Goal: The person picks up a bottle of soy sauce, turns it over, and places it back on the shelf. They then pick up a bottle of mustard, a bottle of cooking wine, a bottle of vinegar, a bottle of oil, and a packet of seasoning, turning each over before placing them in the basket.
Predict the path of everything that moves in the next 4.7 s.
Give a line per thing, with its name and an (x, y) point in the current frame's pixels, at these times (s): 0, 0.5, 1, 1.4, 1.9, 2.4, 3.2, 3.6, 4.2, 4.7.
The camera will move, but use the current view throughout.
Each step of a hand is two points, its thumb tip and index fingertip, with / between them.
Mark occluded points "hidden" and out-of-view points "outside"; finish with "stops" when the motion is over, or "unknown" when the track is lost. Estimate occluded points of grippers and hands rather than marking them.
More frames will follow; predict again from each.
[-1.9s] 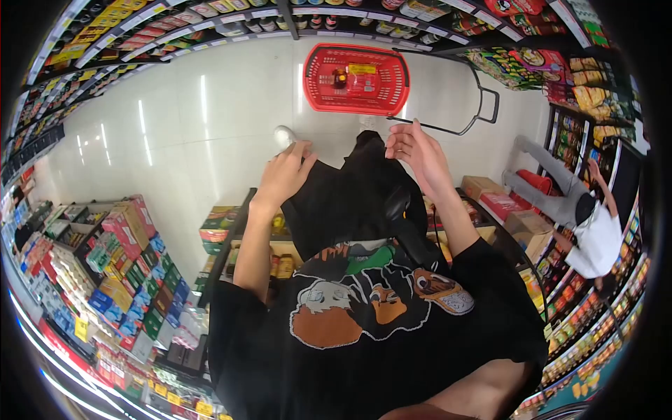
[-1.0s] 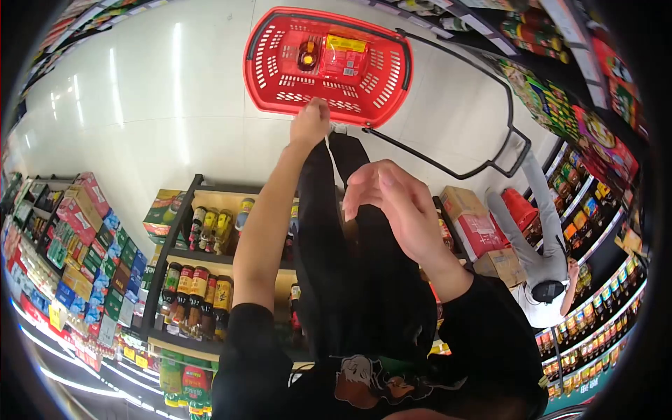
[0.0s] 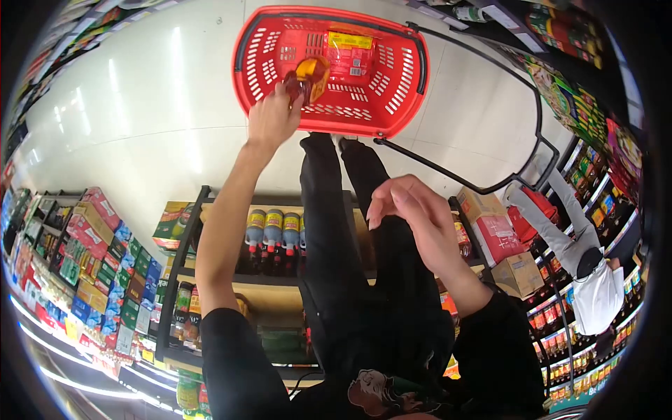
cooking wine bottle with yellow label and red cap: (307, 80) outside hidden hidden hidden hidden hidden hidden hidden hidden
left hand: (298, 98)/(282, 96) outside unknown
right hand: (401, 190)/(379, 198) (468, 354)/(469, 296) outside unknown

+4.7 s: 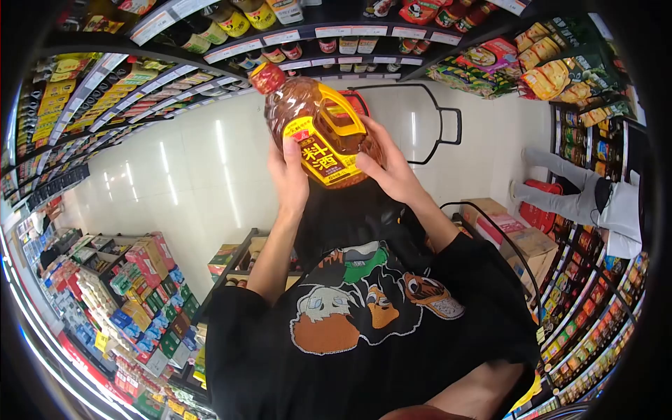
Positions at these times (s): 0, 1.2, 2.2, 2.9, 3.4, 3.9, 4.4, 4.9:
cooking wine bottle with yellow label and red cap: (317, 131) (354, 47) (362, 74) (362, 28) (366, 0) outside outside outside
left hand: (288, 137)/(290, 122) (352, 70)/(319, 50) (363, 100)/(338, 73) (359, 52)/(336, 24) (363, 21)/outside outside outside outside
right hand: (356, 156)/(358, 120) (377, 27)/(366, 30) (344, 11)/outside (373, 28)/(374, 22) (376, 7)/(351, 18) (368, 8)/(353, 14) stops

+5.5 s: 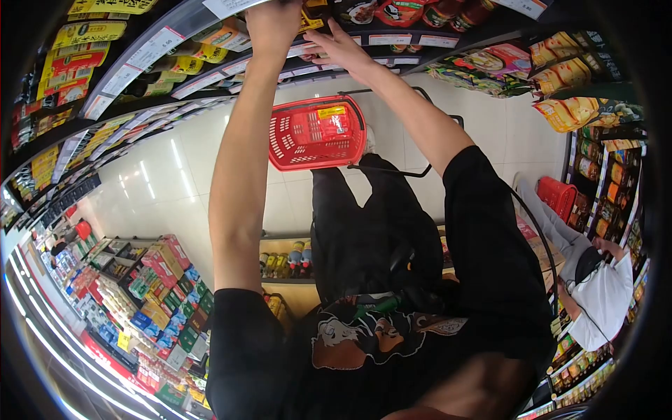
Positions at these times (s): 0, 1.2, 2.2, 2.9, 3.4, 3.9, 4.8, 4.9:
cooking wine bottle with yellow label and red cap: (306, 15) (292, 17) stops
left hand: outside (362, 34)/(346, 13) outside outside (346, 40)/(326, 24) (333, 196)/(332, 196) (329, 137)/(320, 132) (329, 135)/(320, 130)
right hand: (305, 34)/(328, 20) (395, 30)/(399, 22) (384, 26)/(383, 15) (390, 25)/(389, 16) (403, 54)/(396, 45) (371, 139)/(362, 137) (334, 141)/(331, 141) (337, 141)/(335, 142)

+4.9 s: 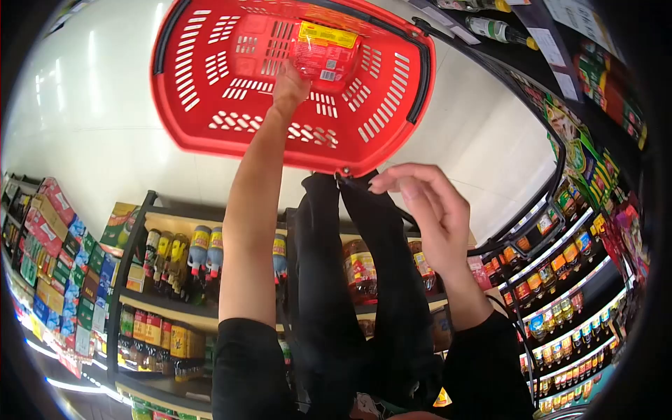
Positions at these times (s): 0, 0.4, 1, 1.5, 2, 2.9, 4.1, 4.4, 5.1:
red crayfish seasoning packet: (324, 54) (324, 53) (339, 60) hidden hidden hidden hidden hidden hidden
left hand: (306, 77)/(290, 60) (314, 60)/(274, 52) (327, 82)/(316, 81) outside unknown
right hand: (407, 185)/(392, 173) (422, 153)/(409, 146) (430, 209)/(414, 196) outside unknown

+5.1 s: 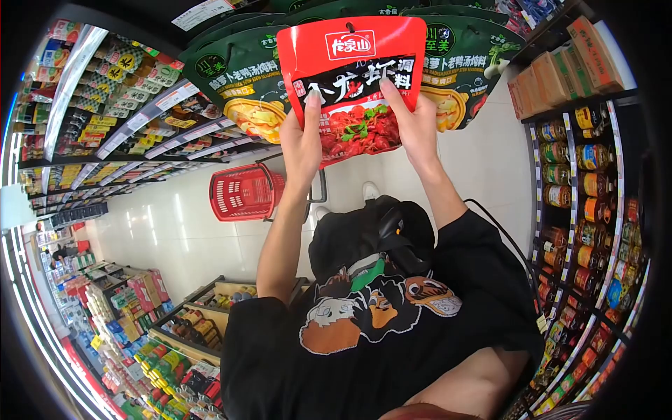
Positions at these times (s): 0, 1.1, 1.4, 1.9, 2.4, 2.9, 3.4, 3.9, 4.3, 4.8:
red crayfish seasoning packet: (353, 87) (335, 79) (336, 86) (338, 85) (350, 83) (342, 75) (337, 68) stops
left hand: (313, 98)/(325, 102) (306, 107)/(309, 100) (305, 108)/(309, 104) (302, 108)/(306, 103) (310, 97)/(320, 98) (310, 90)/(317, 87) (310, 90)/(314, 85) (313, 74)/(322, 72) (309, 69)/(325, 76) (314, 77)/(321, 78)
right hand: (384, 86)/(379, 90) (359, 123)/(385, 77) (361, 118)/(375, 74) (358, 114)/(373, 67) (375, 110)/(388, 68) unknown

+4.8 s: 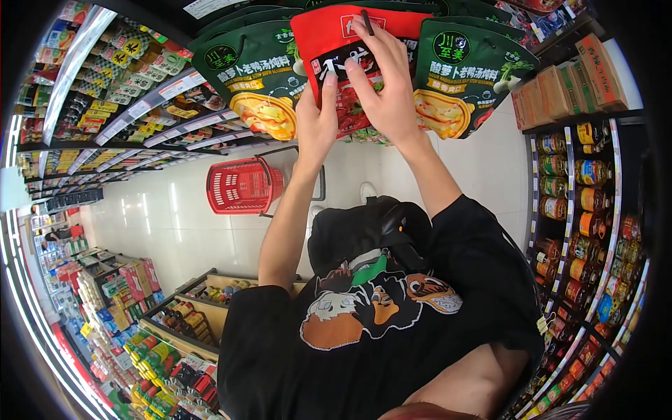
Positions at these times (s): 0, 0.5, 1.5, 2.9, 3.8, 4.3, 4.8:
red crayfish seasoning packet: (355, 66) (344, 90) (319, 144) (220, 189) (209, 182) (219, 175) (222, 175)
green duck soup seasoning packet: (466, 76) (466, 76) (464, 79) (288, 114) (263, 89) stops
left hand: (327, 77)/(333, 77) (299, 115)/(294, 99) (284, 171)/(289, 162) (207, 227)/(219, 219) (196, 222)/(209, 213) (204, 215)/(213, 204) (206, 214)/(215, 202)
right hand: (352, 66)/(359, 28) (389, 114)/(383, 101) (487, 85)/(504, 77) (328, 123)/(331, 126) (290, 92)/(293, 99) (288, 87)/(298, 96) (293, 99)/(332, 117)

